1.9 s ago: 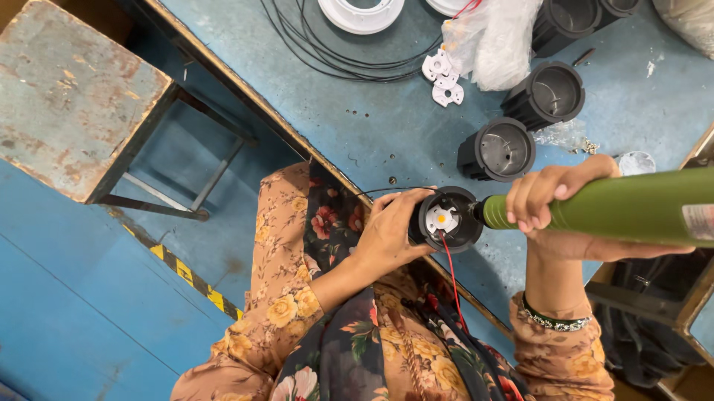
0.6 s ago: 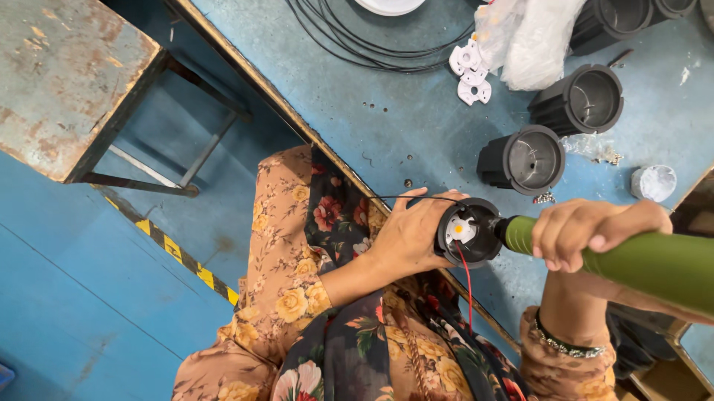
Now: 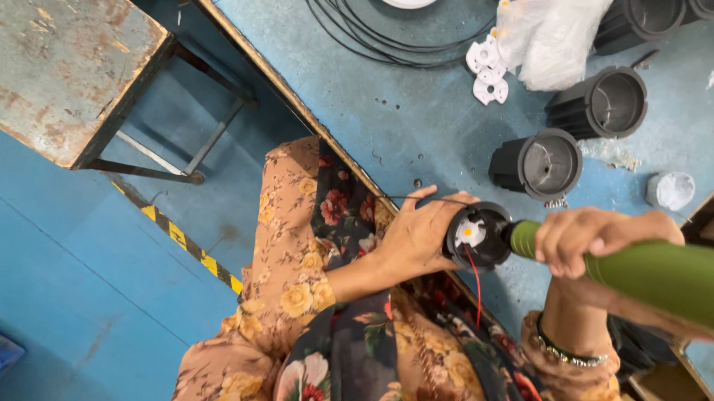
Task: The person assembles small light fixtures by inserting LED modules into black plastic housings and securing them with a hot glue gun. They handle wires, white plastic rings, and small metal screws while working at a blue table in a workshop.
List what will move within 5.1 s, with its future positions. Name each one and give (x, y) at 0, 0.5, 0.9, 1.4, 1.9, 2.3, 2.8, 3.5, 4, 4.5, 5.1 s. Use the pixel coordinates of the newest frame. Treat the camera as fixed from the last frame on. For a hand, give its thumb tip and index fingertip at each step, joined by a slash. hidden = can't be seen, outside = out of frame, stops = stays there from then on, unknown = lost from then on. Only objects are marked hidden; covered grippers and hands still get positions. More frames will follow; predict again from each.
green electric screwdriver: (625, 263) (696, 293) outside outside stops
black housing with wired LED module: (479, 236) (472, 232) (469, 242) (463, 243) (456, 242) (467, 250) (461, 239) (469, 255) (473, 282) (484, 270) (466, 269)
left hand: (464, 268)/(469, 205) (462, 264)/(463, 201) (439, 261)/(436, 194) (454, 298)/(462, 286) (439, 200)/(443, 199) (468, 196)/(469, 193) (454, 178)/(459, 187) (474, 197)/(486, 203) (415, 216)/(438, 220) (371, 137)/(403, 140) (427, 240)/(470, 229)
right hand: outside/(604, 248) outside (703, 351)/(711, 288) (453, 281)/(501, 224) (421, 262)/(500, 239) (461, 279)/(503, 230) (500, 209)/(491, 203) (432, 283)/(504, 218) (443, 272)/(509, 281) (434, 284)/(499, 239) (425, 271)/(487, 244)

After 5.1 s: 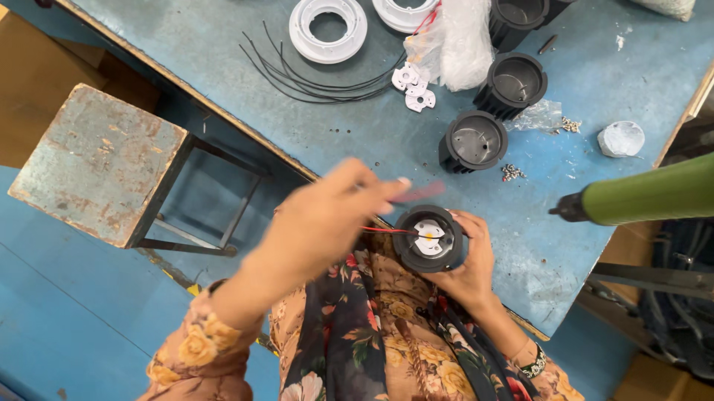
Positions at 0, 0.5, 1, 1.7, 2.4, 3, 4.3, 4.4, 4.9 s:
black housing with wired LED module: (430, 238) (435, 240) (439, 243) (437, 240) (427, 231) (415, 218) stops
left hand: (365, 210)/(393, 191) (420, 236)/(429, 228) (435, 240)/(441, 228) (436, 240)/(450, 223) (461, 250)/(470, 237) (395, 220)/(389, 201) (360, 209)/(366, 198) (366, 209)/(370, 199) (386, 214)/(384, 206)
right hand: (415, 259)/(455, 217) (413, 258)/(453, 219) (413, 259)/(456, 217) (411, 260)/(451, 219) (424, 243)/(445, 220) (407, 254)/(430, 197) (455, 213)/(453, 208) (458, 213)/(456, 208) (438, 238)/(452, 205)

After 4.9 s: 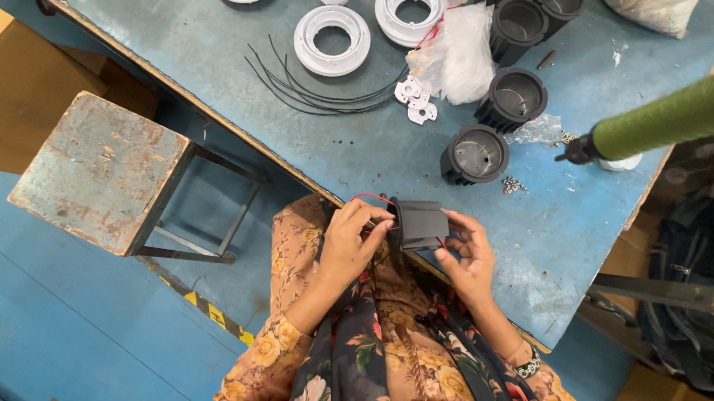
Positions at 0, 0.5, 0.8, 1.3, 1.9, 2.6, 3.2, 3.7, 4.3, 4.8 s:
black housing with wired LED module: (419, 224) (419, 227) (419, 225) (420, 221) (422, 224) (445, 234) (460, 231) (443, 223) (425, 219) (426, 217)
left hand: (388, 223)/(387, 214) (386, 234)/(387, 228) (384, 227)/(382, 219) (389, 226)/(387, 218) (392, 215)/(389, 208) (428, 228)/(423, 224) (447, 228)/(449, 218) (435, 220)/(438, 212) (407, 216)/(410, 183) (410, 213)/(405, 179)
right hand: (439, 248)/(452, 216) (428, 247)/(446, 214) (428, 246)/(447, 214) (429, 243)/(447, 213) (437, 244)/(452, 217) (435, 258)/(457, 205) (445, 250)/(476, 209) (435, 247)/(478, 203) (455, 231)/(453, 219) (446, 243)/(454, 219)

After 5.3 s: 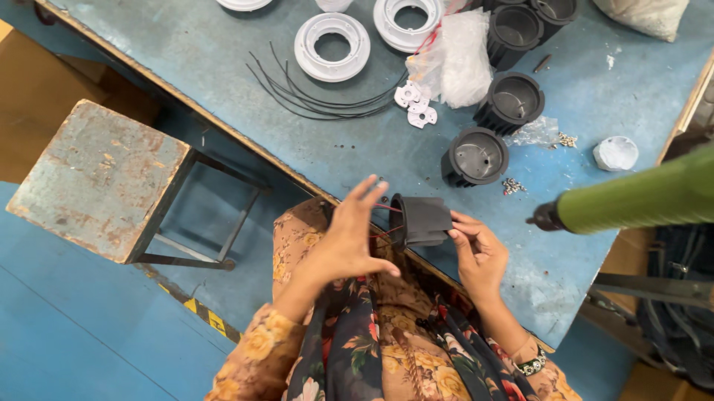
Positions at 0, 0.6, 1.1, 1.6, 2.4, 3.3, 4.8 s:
black housing with wired LED module: (421, 221) (423, 240) (445, 260) (425, 260) (433, 249) (424, 245) (404, 197)
left hand: (399, 273)/(379, 183) (406, 274)/(429, 210) (423, 294)/(478, 237) (416, 297)/(452, 227) (426, 253)/(427, 242) (420, 293)/(416, 236) (401, 237)/(407, 185)
right hand: (454, 231)/(453, 225) (606, 294)/(600, 293) (659, 333)/(671, 332) (484, 290)/(476, 274) (421, 275)/(445, 220) (410, 273)/(442, 218) (460, 266)/(463, 262)

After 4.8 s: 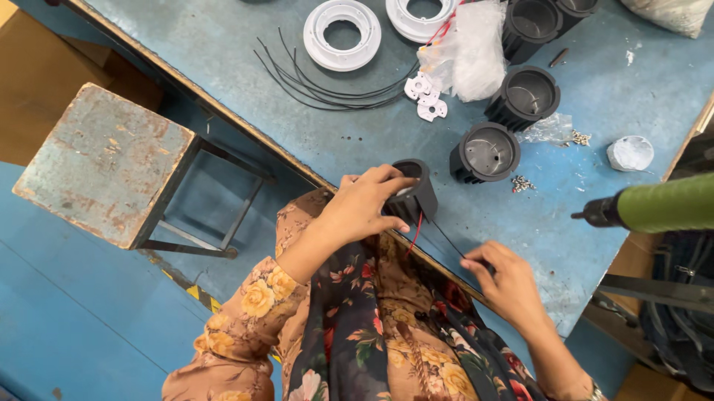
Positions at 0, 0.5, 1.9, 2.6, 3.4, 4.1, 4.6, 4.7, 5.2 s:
black housing with wired LED module: (411, 192) (407, 190) (422, 220) stops
left hand: (407, 232)/(414, 179) (403, 231)/(411, 178) (396, 255)/(428, 217) (396, 236)/(415, 208) (383, 237)/(398, 204) (391, 240)/(409, 214) (401, 243)/(415, 215) (403, 241)/(416, 218) (394, 253)/(420, 222)
right hand: (466, 263)/(468, 259) (441, 258)/(450, 236) (425, 258)/(465, 207) (412, 252)/(443, 200) (412, 252)/(441, 199) (411, 251)/(441, 197) (410, 253)/(440, 199) (410, 254)/(440, 200) (408, 249)/(442, 196)

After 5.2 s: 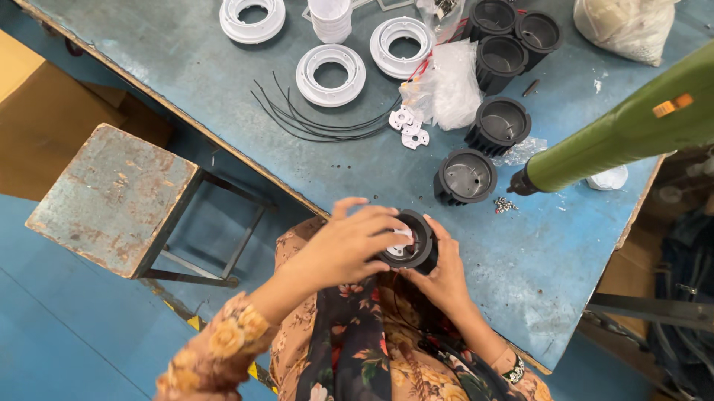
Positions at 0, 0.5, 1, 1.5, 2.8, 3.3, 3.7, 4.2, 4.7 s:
black housing with wired LED module: (406, 241) (399, 241) (289, 179) (204, 75) stops
empty black housing: (465, 178) (465, 178) (465, 178) (465, 178) (442, 218) stops
LED chip with red and black wires: hidden hidden hidden hidden (392, 103) (398, 107) (364, 46) (436, 336) (435, 293)
left hand: (382, 272)/(405, 242) (410, 292)/(371, 219) (314, 200)/(277, 148) (242, 80)/(174, 38) (390, 107)/(386, 101) (393, 108)/(392, 105) (353, 60)/(353, 58) (410, 335)/(410, 326) (396, 186)/(401, 175)
right hand: (400, 270)/(430, 219) (406, 270)/(432, 220) (426, 250)/(421, 251) (419, 249)/(417, 247) (452, 253)/(455, 245) (451, 254)/(455, 247) (459, 257)/(460, 250) (463, 318)/(458, 301) (444, 308)/(443, 304)

